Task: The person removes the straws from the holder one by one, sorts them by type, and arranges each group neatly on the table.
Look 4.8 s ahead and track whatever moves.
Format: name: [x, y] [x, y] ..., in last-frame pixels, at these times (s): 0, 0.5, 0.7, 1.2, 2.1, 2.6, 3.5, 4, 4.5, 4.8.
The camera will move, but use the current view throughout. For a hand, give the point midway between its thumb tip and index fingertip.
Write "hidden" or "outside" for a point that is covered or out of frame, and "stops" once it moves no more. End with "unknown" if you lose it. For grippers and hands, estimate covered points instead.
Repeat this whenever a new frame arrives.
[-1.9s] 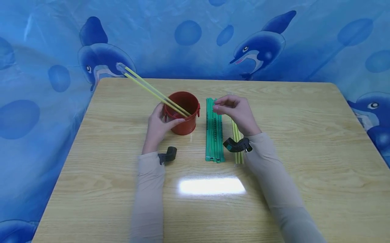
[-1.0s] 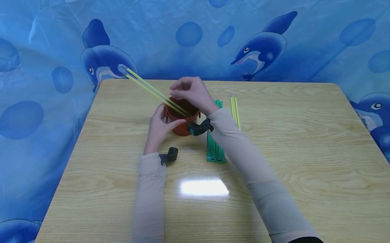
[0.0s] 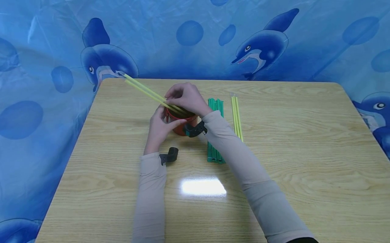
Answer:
yellow wrapped straw: [157, 96] [158, 95] [159, 91] [162, 86] [179, 74] [189, 65] [205, 52] [222, 54] [239, 60] [244, 65]
right hand: [168, 100] [168, 101] [169, 99] [172, 95] [185, 84] [192, 81] [203, 74] [216, 72] [233, 80] [237, 85]

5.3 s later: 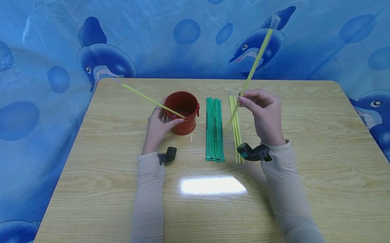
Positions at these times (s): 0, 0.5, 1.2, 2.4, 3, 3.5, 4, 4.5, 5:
yellow wrapped straw: [250, 77] [256, 98] [257, 114] [246, 130] stops
right hand: [244, 97] [253, 111] [259, 117] [250, 125] [249, 125] [249, 125] [250, 125] [252, 123] [251, 120]

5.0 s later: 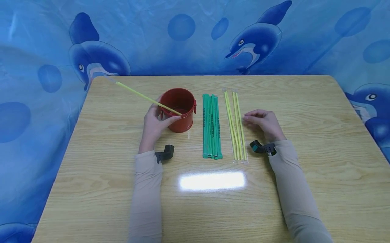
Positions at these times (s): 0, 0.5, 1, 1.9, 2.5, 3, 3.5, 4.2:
yellow wrapped straw: [149, 99] [149, 99] [149, 99] [149, 99] [149, 99] [150, 103] [153, 107] [160, 101]
right hand: [248, 117] [229, 109] [198, 101] [169, 99] [166, 104] [165, 109] [167, 113] [171, 109]

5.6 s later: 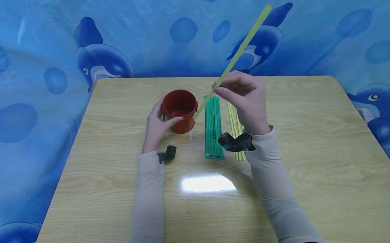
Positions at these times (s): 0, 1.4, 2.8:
yellow wrapped straw: [230, 65] [265, 104] [251, 129]
right hand: [219, 87] [267, 110] [254, 124]

